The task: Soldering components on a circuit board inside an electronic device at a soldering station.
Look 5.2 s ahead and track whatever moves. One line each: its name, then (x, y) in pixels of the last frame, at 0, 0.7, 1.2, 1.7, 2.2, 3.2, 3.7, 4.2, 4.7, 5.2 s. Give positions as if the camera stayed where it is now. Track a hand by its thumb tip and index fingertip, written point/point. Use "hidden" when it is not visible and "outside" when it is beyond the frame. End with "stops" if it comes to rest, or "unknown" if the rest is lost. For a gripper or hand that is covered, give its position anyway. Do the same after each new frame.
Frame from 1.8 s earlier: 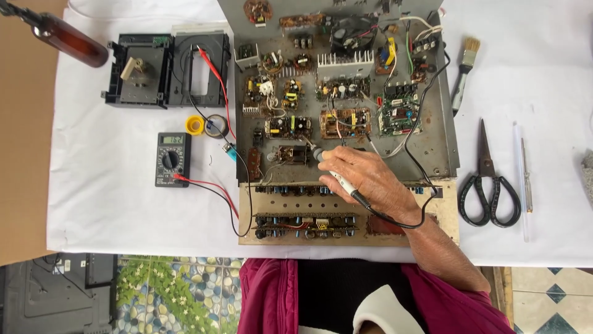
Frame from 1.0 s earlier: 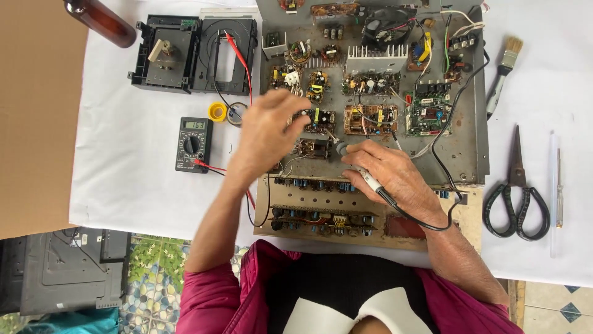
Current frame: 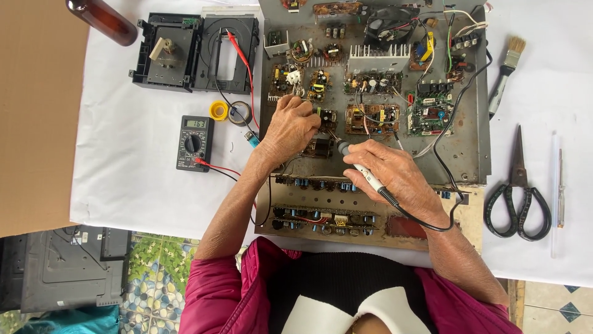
left hand: (314, 131)/(313, 127) (318, 131)/(315, 127) (322, 132)/(320, 129) (322, 124)/(320, 126) (317, 121)/(318, 123) (308, 121)/(306, 121) (310, 120)/(307, 121) (317, 119)/(315, 121) (316, 114)/(309, 120) (321, 120)/(312, 123)

